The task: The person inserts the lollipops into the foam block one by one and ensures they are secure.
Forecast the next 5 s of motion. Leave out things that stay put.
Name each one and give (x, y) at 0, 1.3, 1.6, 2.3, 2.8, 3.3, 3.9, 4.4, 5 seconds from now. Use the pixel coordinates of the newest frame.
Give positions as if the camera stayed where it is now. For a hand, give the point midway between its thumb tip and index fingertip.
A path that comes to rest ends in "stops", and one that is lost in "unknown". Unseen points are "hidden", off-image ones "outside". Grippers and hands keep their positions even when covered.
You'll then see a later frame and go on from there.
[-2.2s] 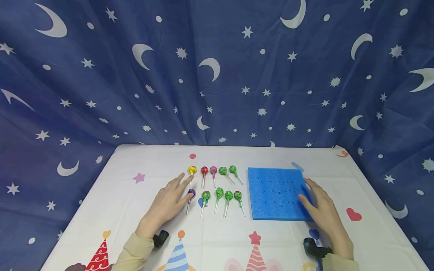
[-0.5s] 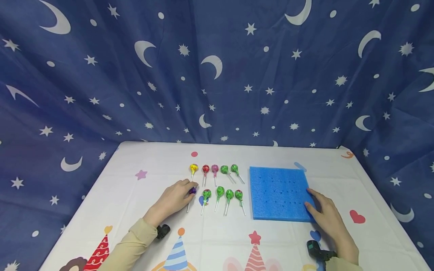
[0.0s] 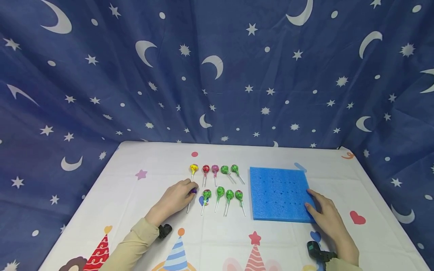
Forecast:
purple lollipop: (193, 190) (194, 189) (198, 189) (216, 187) (234, 185) (249, 183) (262, 181) (271, 177) (281, 172)
left hand: (196, 191) (196, 190) (200, 190) (218, 189) (235, 186) (251, 185) (264, 182) (273, 179) (282, 173)

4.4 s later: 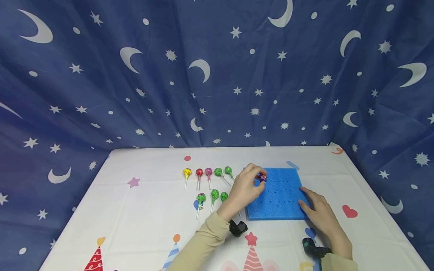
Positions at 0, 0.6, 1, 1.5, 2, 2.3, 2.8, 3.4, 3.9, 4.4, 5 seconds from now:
purple lollipop: (262, 177) (272, 171) (275, 167) (277, 167) (279, 168) (280, 168) (282, 171) stops
left hand: (265, 178) (274, 172) (276, 169) (279, 169) (281, 169) (282, 170) (284, 172) (283, 175) (283, 172) (278, 174) (275, 182)

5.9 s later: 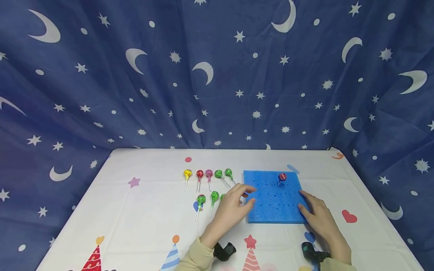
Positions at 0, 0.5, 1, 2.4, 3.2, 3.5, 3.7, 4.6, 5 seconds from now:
green lollipop with red top: (201, 199) (201, 199) (201, 199) (201, 199) (201, 199) (200, 196) (200, 195) (215, 192) (217, 190)
left hand: (254, 195) (239, 199) (223, 194) (202, 196) (202, 197) (201, 195) (202, 195) (215, 193) (219, 190)

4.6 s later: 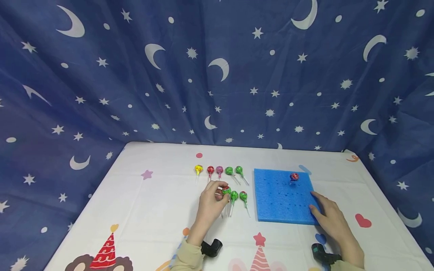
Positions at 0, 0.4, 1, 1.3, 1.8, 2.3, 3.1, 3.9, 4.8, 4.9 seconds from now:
green lollipop with red top: (226, 189) (229, 186) (242, 181) (250, 179) (262, 176) (268, 175) (276, 169) (278, 170) (281, 173) (281, 173)
left hand: (227, 190) (230, 187) (243, 181) (252, 180) (264, 177) (270, 175) (278, 171) (280, 171) (283, 174) (283, 174)

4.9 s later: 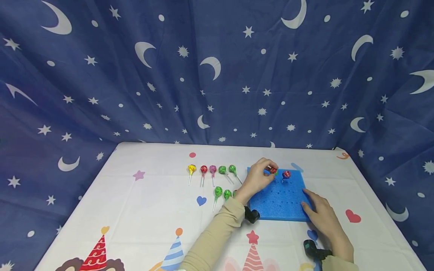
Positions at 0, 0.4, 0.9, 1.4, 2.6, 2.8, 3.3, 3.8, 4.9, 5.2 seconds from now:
left hand: (275, 172) (274, 172) (274, 174) (272, 173) (259, 182) (252, 184) (231, 189) (219, 190) stops

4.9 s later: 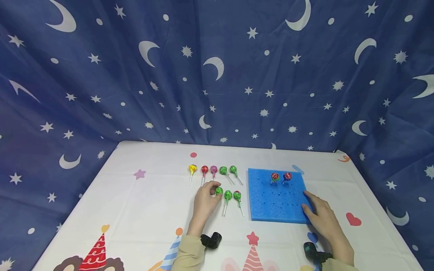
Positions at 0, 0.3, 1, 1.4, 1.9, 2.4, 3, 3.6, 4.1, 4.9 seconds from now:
green lollipop: (219, 191) (219, 191) (217, 191) (218, 189) (222, 185) (230, 182) (239, 176) (248, 174) (255, 168) (259, 167)
left hand: (221, 190) (221, 190) (219, 190) (220, 188) (224, 185) (231, 181) (241, 176) (249, 174) (256, 169) (260, 168)

